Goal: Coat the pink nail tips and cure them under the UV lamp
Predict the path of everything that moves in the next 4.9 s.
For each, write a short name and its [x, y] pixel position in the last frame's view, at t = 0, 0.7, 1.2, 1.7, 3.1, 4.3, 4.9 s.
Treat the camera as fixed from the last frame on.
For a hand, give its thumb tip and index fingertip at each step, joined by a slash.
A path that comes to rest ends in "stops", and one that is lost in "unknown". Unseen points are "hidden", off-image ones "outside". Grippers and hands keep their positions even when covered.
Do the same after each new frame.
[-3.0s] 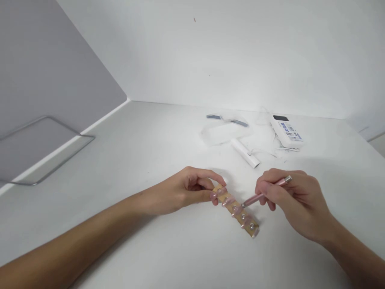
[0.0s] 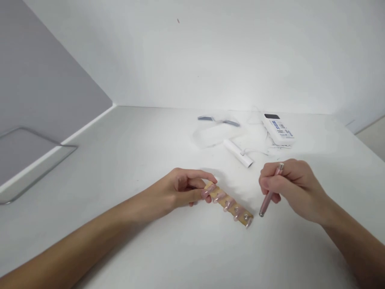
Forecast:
pink metallic nail art wand: [271, 189] [266, 195] [267, 196] [268, 197] [268, 201] [266, 203] [268, 200]
right hand: [268, 181]/[279, 199] [261, 189]/[271, 208] [262, 189]/[273, 208] [262, 190]/[275, 209] [262, 193]/[273, 219] [263, 196]/[271, 218] [265, 194]/[275, 216]

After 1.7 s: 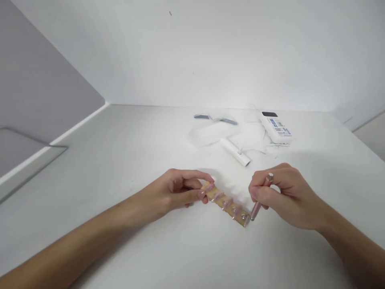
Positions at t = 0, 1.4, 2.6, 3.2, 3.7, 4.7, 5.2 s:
right hand: [255, 191]/[268, 210] [256, 194]/[266, 220] [256, 196]/[264, 220] [258, 195]/[268, 217] [260, 189]/[272, 207] [260, 187]/[272, 206] [260, 190]/[271, 210]

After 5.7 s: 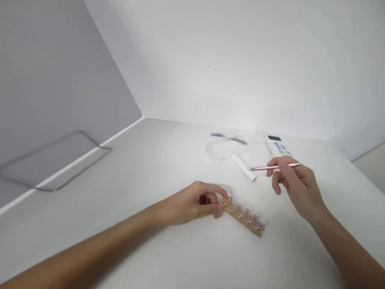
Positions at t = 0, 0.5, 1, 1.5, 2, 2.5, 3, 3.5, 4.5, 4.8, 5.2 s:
gold holder strip with pink nail tips: [241, 218] [244, 216] [245, 217] [245, 217] [245, 212] [244, 212] [242, 205] [253, 202] stops
pink metallic nail art wand: [275, 167] [229, 143] [220, 155] stops
white handheld UV lamp: [244, 167] [244, 167] [244, 167] [248, 168] [253, 170] [245, 180] [245, 179] [265, 166] [256, 176] stops
left hand: [223, 210]/[230, 204] [223, 226]/[227, 217] [222, 228]/[227, 215] [220, 224]/[224, 217] [225, 219]/[225, 214] [233, 216]/[226, 217] [240, 210]/[233, 206] [234, 204]/[233, 198] [227, 205]/[228, 210] [229, 211]/[238, 209] [228, 215]/[245, 205]
right hand: [278, 161]/[268, 172] [228, 145]/[229, 146] unknown

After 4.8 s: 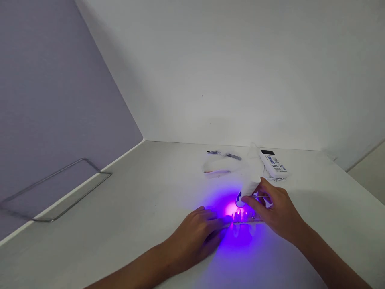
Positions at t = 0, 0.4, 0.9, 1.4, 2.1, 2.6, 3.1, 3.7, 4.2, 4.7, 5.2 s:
left hand: [227, 229]/[235, 227] [226, 234]/[242, 222] [225, 234]/[239, 228] [225, 233]/[235, 231] [224, 234]/[232, 234] [224, 237]/[231, 236] [217, 231]/[230, 231] [214, 224]/[228, 226] [213, 225]/[225, 229] stops
right hand: [245, 195]/[247, 199] [246, 196]/[248, 198] [247, 193]/[249, 194] [242, 198]/[249, 203] [242, 200]/[245, 201] [242, 201]/[248, 203] [243, 203]/[254, 208] [242, 203]/[251, 203] [242, 204]/[253, 205] [244, 200]/[249, 202] [245, 200]/[247, 199]

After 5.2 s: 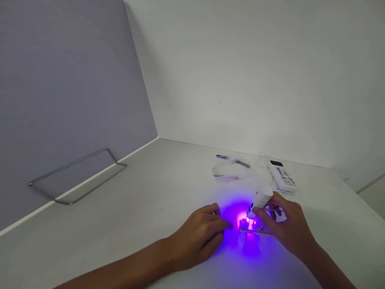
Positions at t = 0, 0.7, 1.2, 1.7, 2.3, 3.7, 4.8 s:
left hand: [220, 228]/[231, 238] [221, 228]/[229, 237] [220, 228]/[230, 238] [221, 228]/[231, 238] [224, 229]/[229, 242] [218, 226]/[221, 231] [221, 229]/[229, 231]
right hand: [256, 208]/[257, 208] [254, 211]/[256, 212] [253, 208]/[260, 214] [253, 206]/[255, 209] [256, 201]/[264, 212] [256, 210]/[262, 216] [256, 210]/[261, 215]

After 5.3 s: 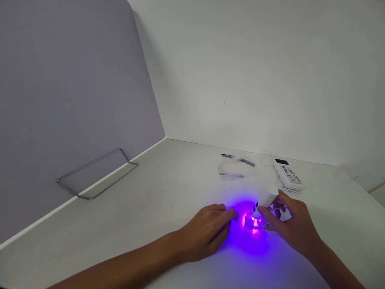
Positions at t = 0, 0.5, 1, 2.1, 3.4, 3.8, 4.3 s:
left hand: [229, 224]/[234, 230] [229, 221]/[237, 225] [228, 222]/[237, 223] [226, 224]/[240, 221] [226, 227]/[233, 237] stops

